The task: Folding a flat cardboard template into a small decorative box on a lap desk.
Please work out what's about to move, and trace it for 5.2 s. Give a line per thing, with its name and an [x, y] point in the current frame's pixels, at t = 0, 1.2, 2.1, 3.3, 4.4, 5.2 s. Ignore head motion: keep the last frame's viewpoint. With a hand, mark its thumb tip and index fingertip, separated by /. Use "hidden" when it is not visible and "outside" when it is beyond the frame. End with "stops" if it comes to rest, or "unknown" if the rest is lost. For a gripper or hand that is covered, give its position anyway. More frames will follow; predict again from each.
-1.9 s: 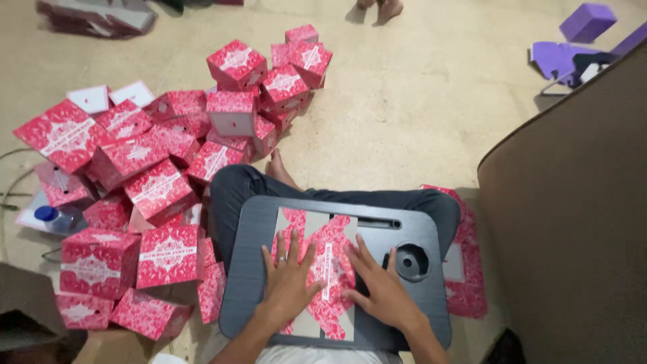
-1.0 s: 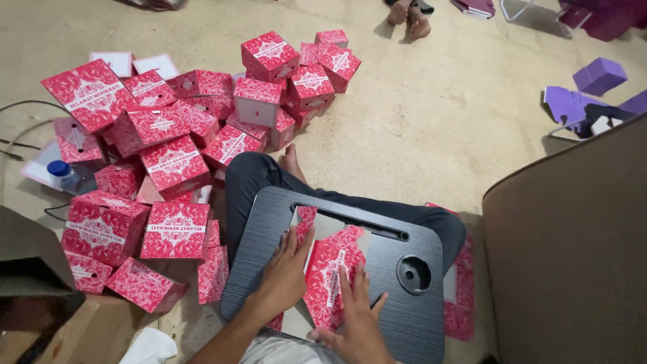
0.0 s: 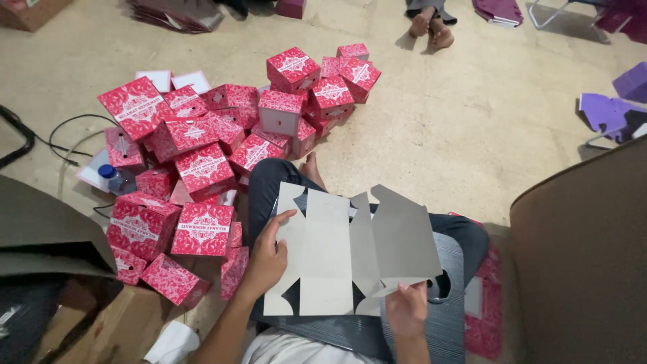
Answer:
pink patterned cardboard box template: [352, 253] [342, 233] [354, 234] [362, 241] [360, 250] [362, 247]
left hand: [280, 245]/[294, 213] [374, 293]/[358, 249] [367, 290]/[369, 248] [364, 285]/[360, 250] [349, 299]/[357, 273] [343, 303]/[355, 268]
right hand: [403, 285]/[415, 254] [352, 314]/[355, 298] [371, 317]/[365, 306] [363, 320]/[359, 304] [323, 327]/[361, 266] [347, 306]/[367, 273]

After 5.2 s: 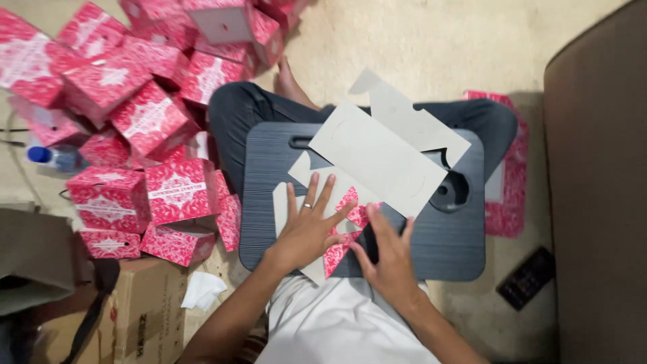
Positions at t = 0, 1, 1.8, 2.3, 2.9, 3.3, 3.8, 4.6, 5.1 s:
pink patterned cardboard box template: [359, 177] [346, 176] [336, 179] [324, 182] [320, 192] [324, 190] [331, 190] [341, 150] [375, 152]
left hand: [348, 241]/[356, 202] [375, 240]/[392, 208] [365, 233]/[359, 201] [355, 222]/[353, 202] [348, 233]/[348, 217] [352, 231]/[353, 215] [353, 250]/[367, 222] [350, 223]/[342, 180] [350, 222]/[363, 186]
right hand: [352, 245]/[369, 209] [344, 244]/[345, 200] [378, 246]/[387, 202] [424, 238]/[416, 209] [431, 259]/[418, 215] [405, 211]/[420, 194] [399, 218]/[409, 201] [370, 244]/[392, 213] [364, 253]/[412, 210]

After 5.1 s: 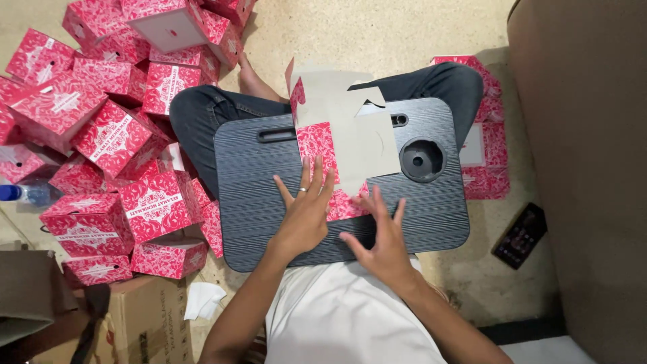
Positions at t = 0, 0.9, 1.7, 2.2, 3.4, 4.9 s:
pink patterned cardboard box template: [336, 136] [349, 147] [347, 153] [339, 151] [329, 162] [328, 172]
left hand: [326, 210]/[331, 172] [319, 233]/[321, 185] [311, 240]/[327, 213] [309, 238]/[331, 205] [360, 223]/[346, 180] [342, 190]/[329, 190]
right hand: [341, 238]/[379, 188] [364, 237]/[386, 183] [318, 258]/[327, 195] [317, 248]/[332, 164] [344, 282]/[334, 243] [332, 230]/[350, 177]

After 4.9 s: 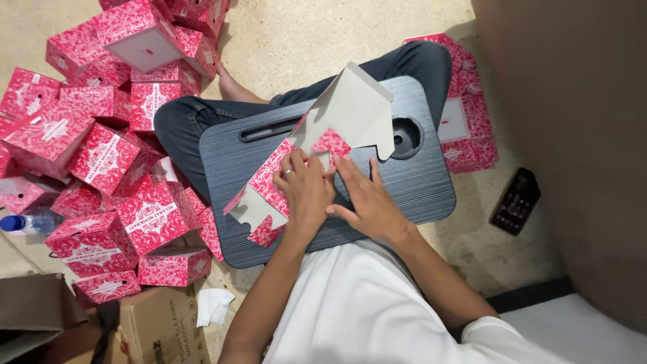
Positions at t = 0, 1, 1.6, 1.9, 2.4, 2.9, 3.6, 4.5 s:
pink patterned cardboard box template: [313, 157] [310, 170] [297, 170] [290, 171] [288, 164] [292, 165] [294, 168] [274, 190]
left hand: [331, 175]/[318, 176] [316, 192]/[321, 177] [333, 214]/[319, 184] [340, 205]/[312, 188] [334, 183]/[309, 182] [330, 187]/[314, 186] [328, 195]/[323, 184] [318, 220]/[323, 220]
right hand: [324, 211]/[334, 158] [375, 207]/[366, 159] [352, 175]/[367, 132] [343, 196]/[350, 168] [346, 190]/[359, 156] [369, 188]/[385, 142] [375, 196]/[361, 122] [352, 248]/[331, 187]

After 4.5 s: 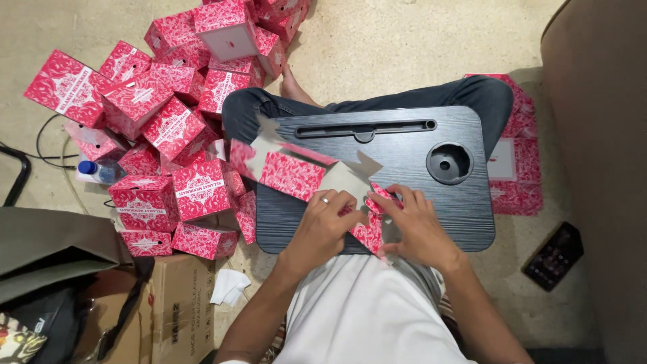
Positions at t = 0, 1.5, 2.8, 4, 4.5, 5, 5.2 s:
pink patterned cardboard box template: [318, 184] [362, 146] [365, 147] [331, 150] [332, 150] [341, 152] [358, 145]
left hand: [354, 220]/[360, 220] [360, 229]/[358, 197] [339, 221]/[356, 197] [391, 247]/[379, 211] [385, 245]/[381, 217] [384, 253]/[392, 220] [363, 235]/[368, 214]
right hand: [379, 256]/[371, 193] [377, 227]/[382, 199] [390, 214]/[383, 195] [392, 202]/[403, 184] [388, 208]/[399, 182] [432, 166]/[462, 139] [481, 140]/[505, 123]

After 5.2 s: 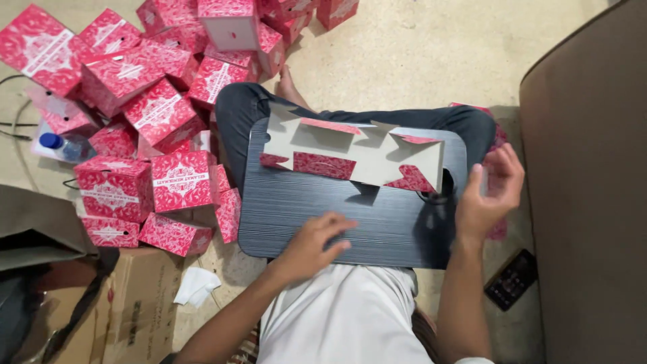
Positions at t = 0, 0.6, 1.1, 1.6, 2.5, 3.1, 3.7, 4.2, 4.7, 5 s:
pink patterned cardboard box template: [354, 154] [362, 157] [378, 166] [382, 165] [403, 173] [369, 151] [355, 163] [349, 165] [333, 184] [328, 192]
left hand: [349, 243]/[356, 222] [310, 171]/[292, 144] [334, 183]/[330, 191] [356, 201]/[351, 190] [349, 191]/[344, 170] [378, 245]/[386, 203] [380, 230]/[392, 207] [351, 203]/[355, 201] [364, 218]/[369, 210] [375, 222]/[383, 210]
right hand: [469, 164]/[492, 151] [374, 197]/[370, 190] [391, 190]/[394, 182] [381, 199]/[378, 191] [385, 200]/[385, 193] [390, 184]/[387, 181] [420, 147]/[416, 140] [374, 224]/[382, 221] [378, 222]/[386, 200] [382, 222]/[388, 224]

